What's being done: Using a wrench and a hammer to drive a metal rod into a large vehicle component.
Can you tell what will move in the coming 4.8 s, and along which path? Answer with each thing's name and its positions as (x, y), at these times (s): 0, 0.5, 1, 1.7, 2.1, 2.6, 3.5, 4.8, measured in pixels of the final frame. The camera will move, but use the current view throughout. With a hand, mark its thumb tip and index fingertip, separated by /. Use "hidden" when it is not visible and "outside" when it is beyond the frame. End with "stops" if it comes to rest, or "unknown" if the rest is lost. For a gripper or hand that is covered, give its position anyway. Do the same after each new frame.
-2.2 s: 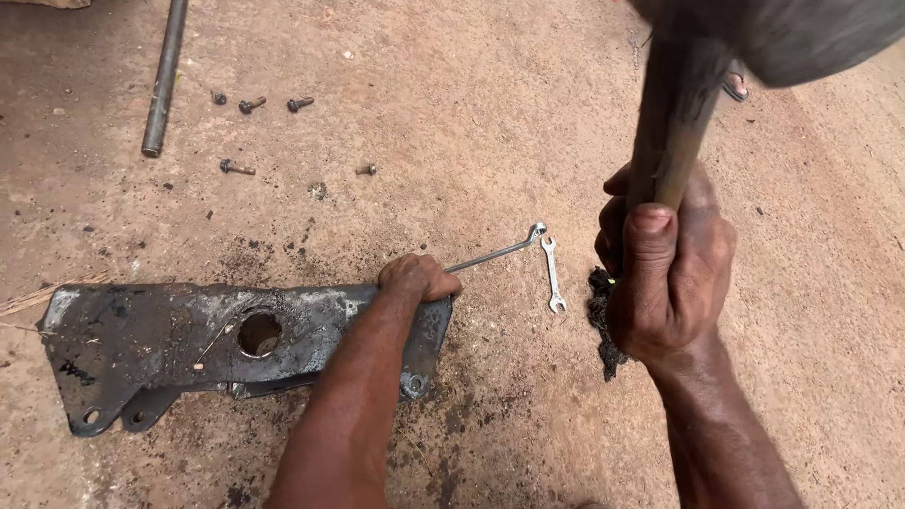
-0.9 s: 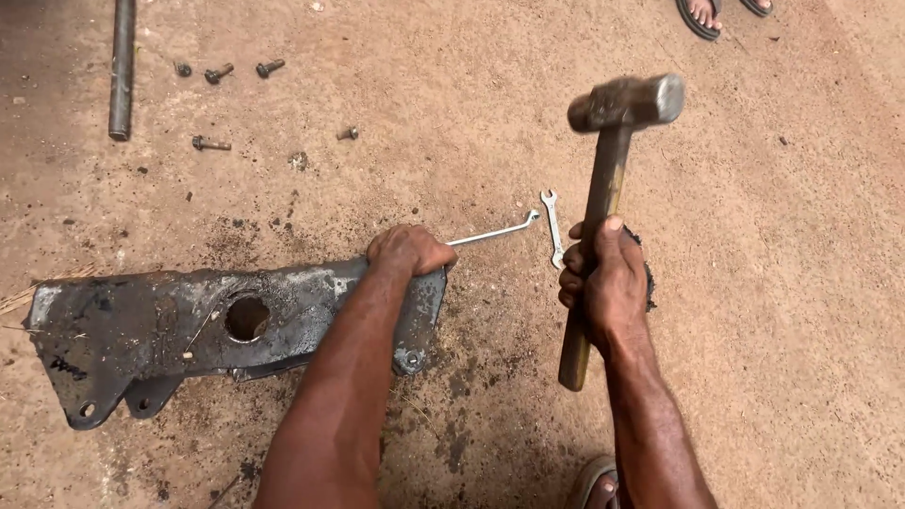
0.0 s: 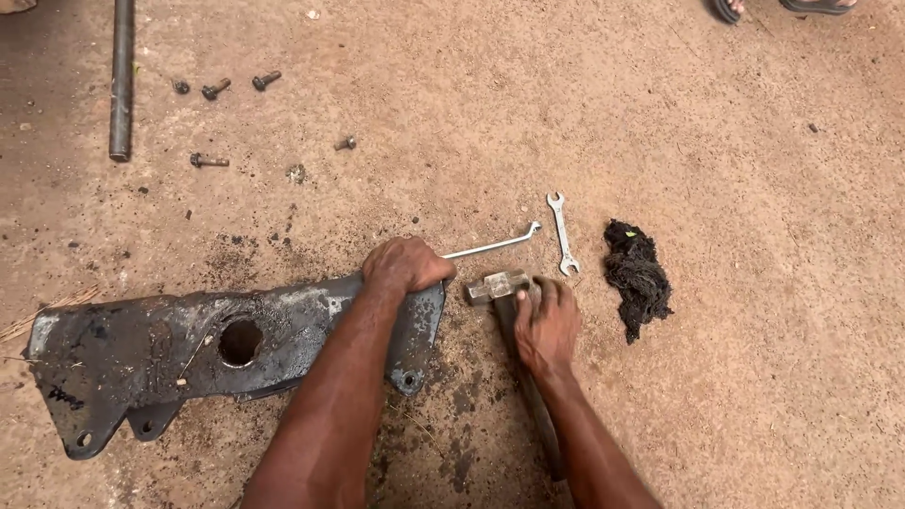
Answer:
sledge hammer with wooden handle: (515, 339) (503, 357) (503, 357) (523, 330) (558, 225) (576, 219) (573, 327) (552, 349)
long offset ring wrench: (488, 247) (463, 243) (464, 241) (495, 233) (494, 232) (496, 228) (488, 250) (464, 233)
large dark metal vehicle component: (226, 353) (230, 350) (229, 347) (247, 347) (243, 342) (243, 330) (225, 352) (238, 345)
left hand: (443, 275)/(418, 281) (433, 278)/(417, 281) (439, 272)/(420, 276) (470, 278)/(436, 265) (460, 278)/(434, 260) (451, 270)/(431, 264) (446, 280)/(422, 280) (442, 274)/(421, 277)
right hand: (522, 296)/(539, 280) (463, 247)/(468, 239) (465, 245)/(472, 237) (520, 365)/(539, 363) (584, 269)/(573, 241) (587, 236)/(573, 248) (574, 340)/(594, 338) (475, 226)/(464, 226)

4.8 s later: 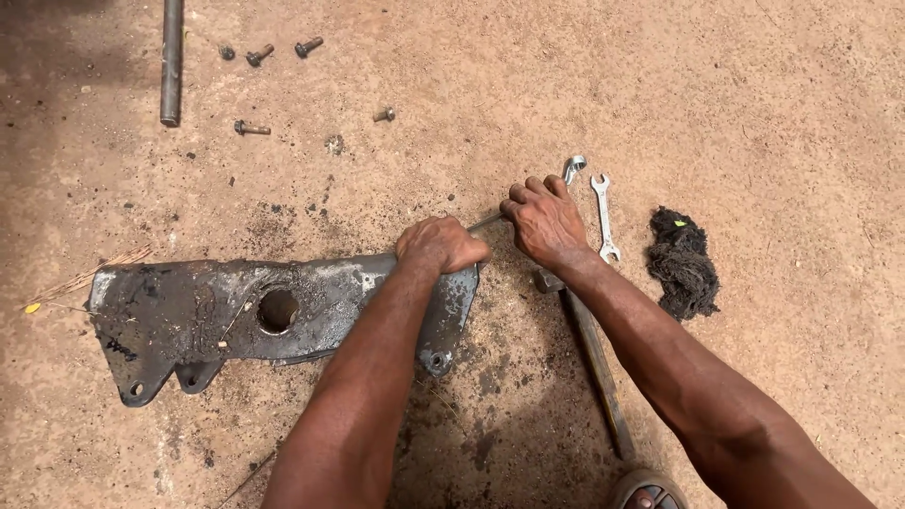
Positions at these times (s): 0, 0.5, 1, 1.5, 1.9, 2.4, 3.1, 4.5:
sledge hammer with wooden handle: (587, 346) (587, 346) (589, 319) (604, 312) (589, 154) (792, 100) (614, 240) (576, 360)
long offset ring wrench: (502, 215) (513, 219) (538, 212) (534, 209) (533, 216) (541, 231) (535, 240) (539, 274)
left hand: (475, 258)/(453, 259) (482, 259)/(459, 255) (491, 257)/(467, 251) (501, 262)/(466, 239) (487, 259)/(462, 249) (491, 257)/(472, 262) (492, 267)/(468, 262) (490, 278)/(462, 276)
right hand: (514, 208)/(503, 208) (533, 218)/(513, 213) (573, 324)/(597, 313) (608, 329)/(599, 334) (620, 225)/(594, 213) (763, 183)/(662, 182) (618, 266)/(598, 290) (591, 363)/(557, 369)

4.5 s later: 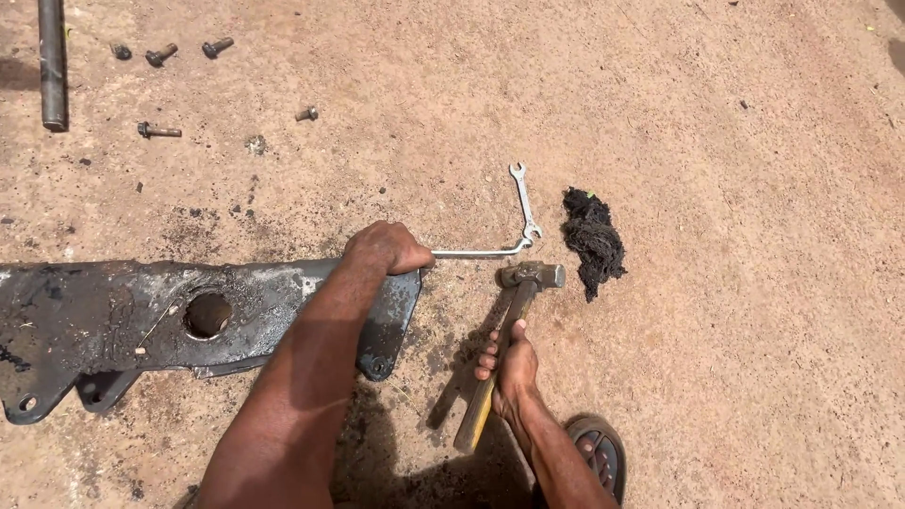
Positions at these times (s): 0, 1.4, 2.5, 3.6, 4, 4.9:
sledge hammer with wooden handle: (512, 322) (540, 315) (520, 325) (520, 325) (520, 325) (532, 304)
long offset ring wrench: (472, 253) (461, 250) (436, 205) (399, 182) (413, 186) (434, 171)
large dark metal vehicle component: (191, 322) (177, 330) (188, 333) (179, 323) (173, 320) (182, 319)
left hand: (429, 260)/(402, 263) (415, 276)/(395, 277) (414, 246)/(385, 249) (391, 228)/(371, 236) (393, 225)/(372, 232) (415, 230)/(381, 219)
right hand: (524, 327)/(496, 337) (536, 330)/(549, 346) (380, 282)/(399, 270) (401, 181)/(412, 187) (412, 187)/(419, 196) (530, 321)/(545, 330)

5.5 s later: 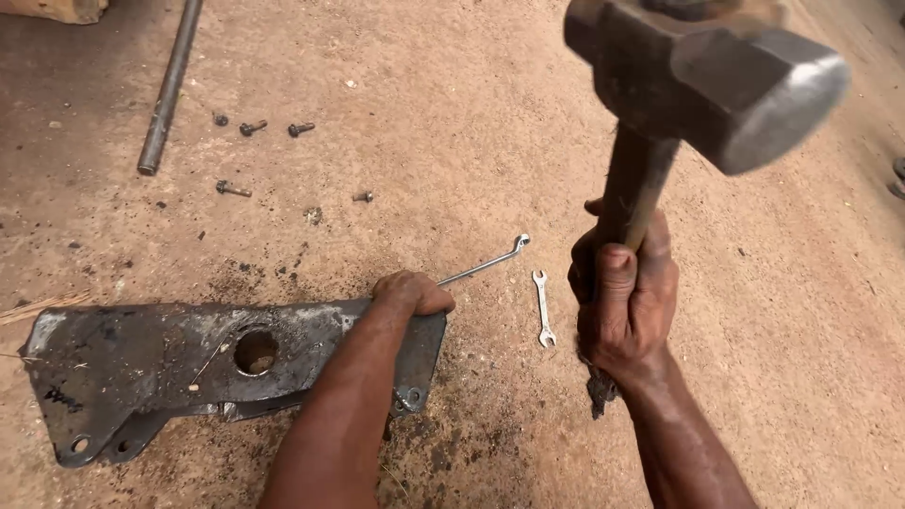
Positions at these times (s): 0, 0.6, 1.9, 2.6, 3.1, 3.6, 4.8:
sledge hammer with wooden handle: (643, 156) (565, 219) (509, 370) (509, 370) (509, 370) (524, 349) (543, 333)
long offset ring wrench: (479, 266) (476, 276) (442, 295) (445, 286) (469, 280) (477, 277) (468, 290)
left hand: (447, 310)/(428, 299) (442, 305)/(416, 294) (428, 315)/(405, 310) (424, 315)/(403, 310) (429, 316)/(409, 314) (439, 311)/(417, 311) (430, 313)/(411, 313)
right hand: (610, 251)/(583, 219) (568, 253)/(545, 250) (444, 300)/(446, 294) (445, 283)/(446, 283) (520, 334)/(534, 329) (528, 362)/(523, 371) (542, 345)/(528, 356)

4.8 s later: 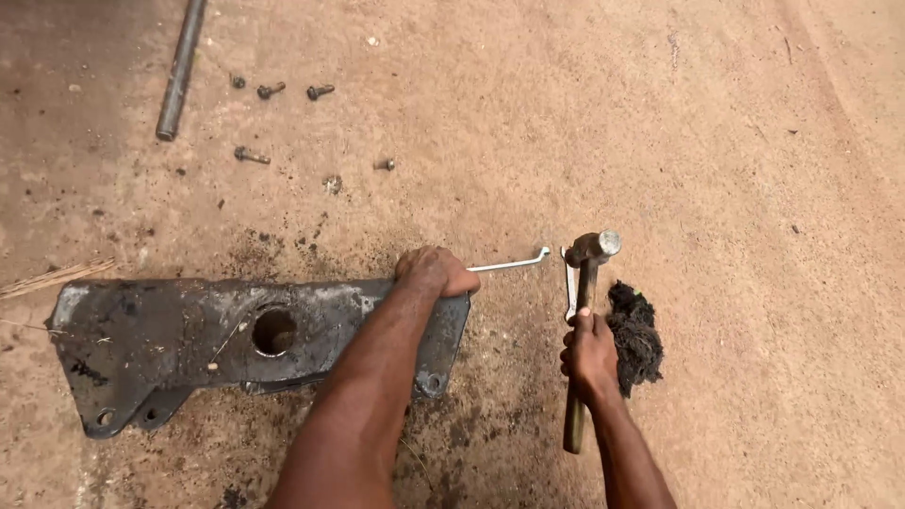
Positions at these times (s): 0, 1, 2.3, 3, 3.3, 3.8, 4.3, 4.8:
sledge hammer with wooden handle: (584, 311) (533, 337) (565, 344) (581, 277) (778, 149) (584, 341) (562, 373) (562, 373)
long offset ring wrench: (503, 264) (483, 269) (518, 248) (506, 262) (509, 261) (506, 269) (497, 272) (494, 254)
right hand: (583, 323)/(566, 333) (480, 272)/(481, 266) (577, 371)/(579, 383) (584, 295)/(579, 299) (704, 223)/(677, 198) (579, 362)/(589, 366) (510, 271)/(515, 249) (504, 249)/(502, 249)

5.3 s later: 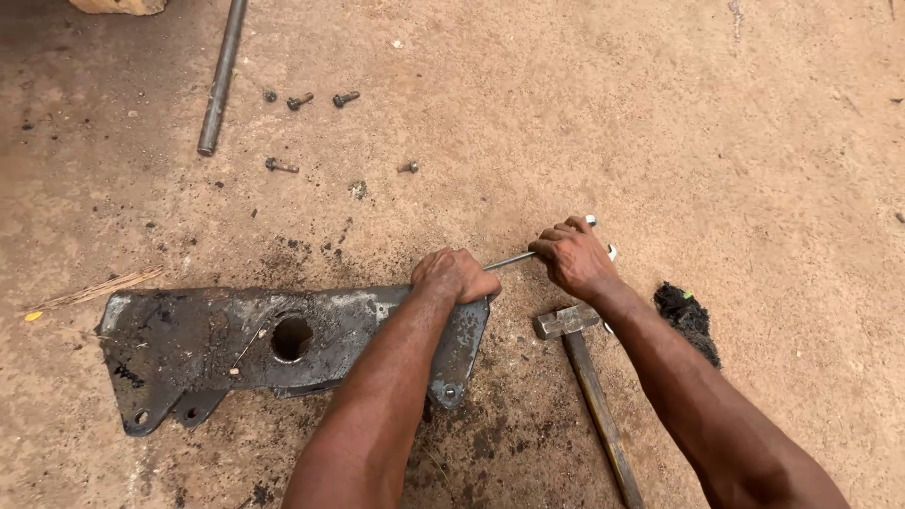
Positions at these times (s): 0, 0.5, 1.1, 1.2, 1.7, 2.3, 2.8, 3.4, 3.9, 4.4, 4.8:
sledge hammer with wooden handle: (588, 385) (584, 362) (652, 270) (669, 261) (763, 172) (635, 360) (605, 370) (605, 370) (605, 370) (601, 384) (677, 246)
long offset ring wrench: (526, 256) (540, 248) (549, 255) (549, 252) (543, 261) (539, 265) (526, 267) (515, 249) (535, 248) (544, 247) (549, 248)
left hand: (487, 290)/(463, 290) (491, 291)/(470, 287) (502, 299)/(481, 284) (501, 298)/(481, 289) (496, 294)/(477, 283) (499, 291)/(473, 284) (486, 293)/(464, 297) (483, 292)/(460, 288) (492, 290)/(467, 282) (500, 289)/(477, 274) (502, 289)/(479, 272)
right hand: (532, 248)/(528, 248) (588, 378)/(611, 383) (659, 305)/(609, 297) (658, 308)/(614, 303) (737, 220)/(674, 249) (635, 362)/(620, 381) (543, 269)/(551, 244) (525, 245)/(526, 249) (599, 286)/(618, 270) (603, 392)/(595, 399) (674, 310)/(636, 295)

